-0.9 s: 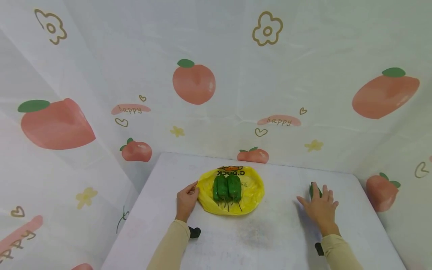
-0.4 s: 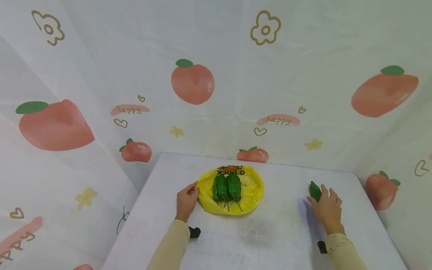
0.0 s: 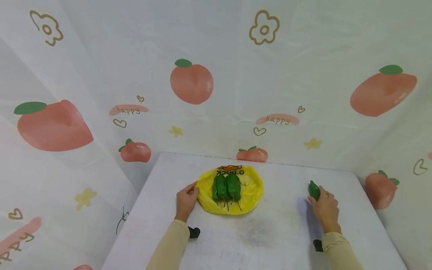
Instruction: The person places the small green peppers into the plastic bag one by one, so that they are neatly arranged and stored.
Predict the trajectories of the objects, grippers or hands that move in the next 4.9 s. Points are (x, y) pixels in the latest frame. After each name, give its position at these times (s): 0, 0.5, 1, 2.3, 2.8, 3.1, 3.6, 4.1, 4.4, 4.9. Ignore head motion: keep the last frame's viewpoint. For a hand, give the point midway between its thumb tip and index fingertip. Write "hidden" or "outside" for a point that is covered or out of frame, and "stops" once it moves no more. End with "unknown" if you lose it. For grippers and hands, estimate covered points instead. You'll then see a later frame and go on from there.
small green pepper: (315, 191) (313, 192) (312, 192) (296, 189) (286, 186) (281, 184) (271, 183) (261, 182) (254, 183) (246, 182)
right hand: (316, 193) (316, 196) (316, 196) (297, 186) (287, 183) (281, 181) (271, 179) (260, 179) (253, 179) (245, 179)

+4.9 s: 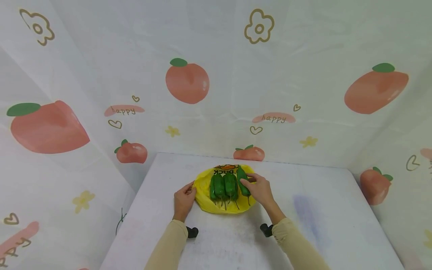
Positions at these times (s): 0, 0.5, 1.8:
small green pepper: (243, 181) (234, 181) (228, 183)
right hand: (242, 178) (232, 177) (224, 177)

